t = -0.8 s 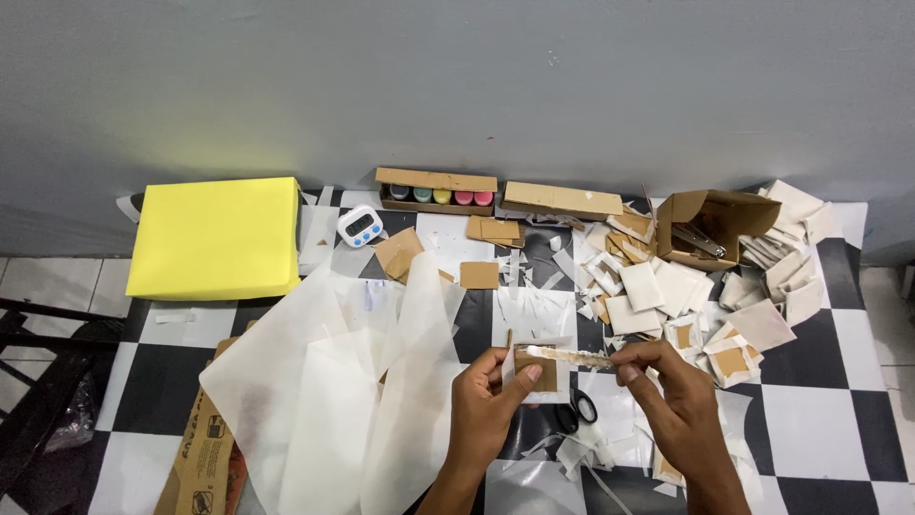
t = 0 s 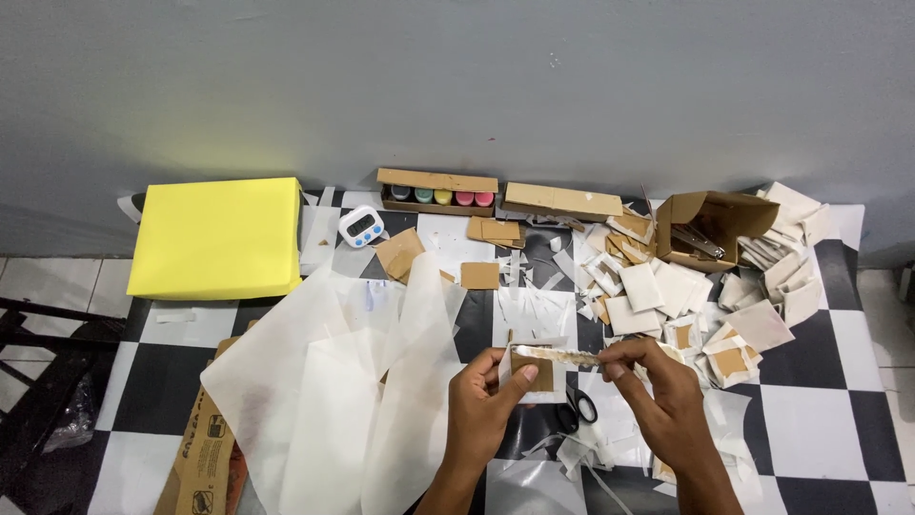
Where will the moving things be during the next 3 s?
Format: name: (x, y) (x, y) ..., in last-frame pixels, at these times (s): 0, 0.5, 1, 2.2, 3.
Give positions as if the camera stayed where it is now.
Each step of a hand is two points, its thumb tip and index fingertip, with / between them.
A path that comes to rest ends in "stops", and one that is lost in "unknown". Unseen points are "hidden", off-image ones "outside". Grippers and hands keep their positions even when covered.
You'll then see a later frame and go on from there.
flat glue-covered spreader stick: (569, 356) (569, 355) (591, 360) (581, 359) (589, 358)
right hand: (615, 365)/(601, 361) (615, 362)/(603, 359) (644, 369)/(630, 359) (627, 366)/(620, 359) (637, 368)/(631, 355)

